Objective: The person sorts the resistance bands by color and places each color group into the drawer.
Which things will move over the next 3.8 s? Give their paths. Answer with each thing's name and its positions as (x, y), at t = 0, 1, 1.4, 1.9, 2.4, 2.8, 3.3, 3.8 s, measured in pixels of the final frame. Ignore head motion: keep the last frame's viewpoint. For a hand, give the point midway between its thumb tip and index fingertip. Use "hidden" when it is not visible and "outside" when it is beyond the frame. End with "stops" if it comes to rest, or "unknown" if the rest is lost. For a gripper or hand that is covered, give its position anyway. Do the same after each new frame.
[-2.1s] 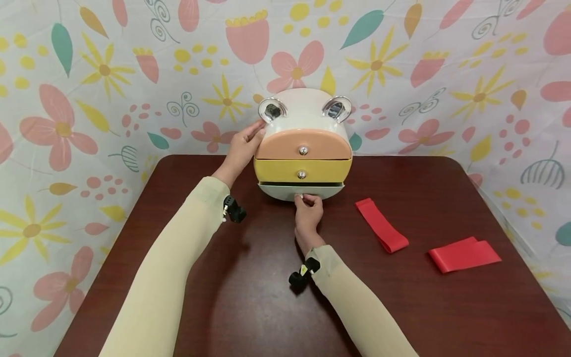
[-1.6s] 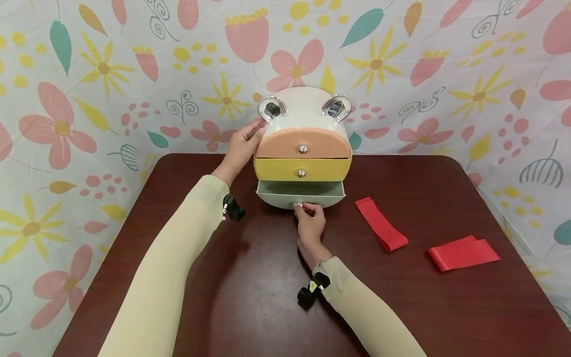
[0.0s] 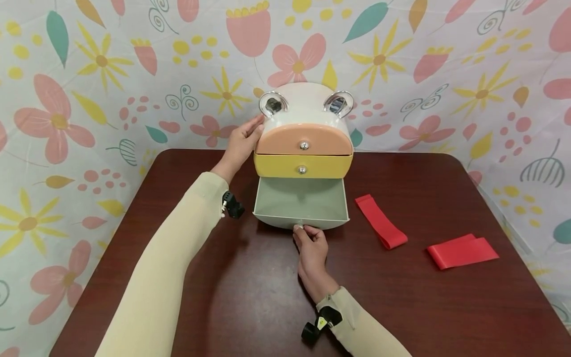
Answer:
right hand: (309, 226) (351, 227) (385, 216) (394, 194) (388, 182) (382, 187) (378, 196) (377, 199)

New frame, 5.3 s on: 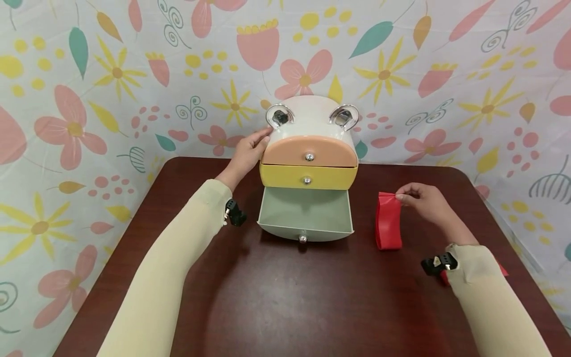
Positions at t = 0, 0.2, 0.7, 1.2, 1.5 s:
red resistance band: (388, 221) (388, 218) (394, 201) (398, 187) (391, 181)
right hand: (405, 197) (407, 194) (416, 183) (427, 169) (426, 160)

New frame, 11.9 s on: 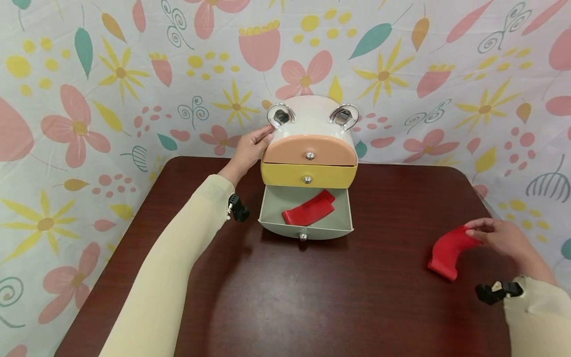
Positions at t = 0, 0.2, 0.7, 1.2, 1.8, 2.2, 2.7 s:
red resistance band: hidden (444, 239) (444, 212) (410, 200) (364, 183) (326, 185) (284, 200)

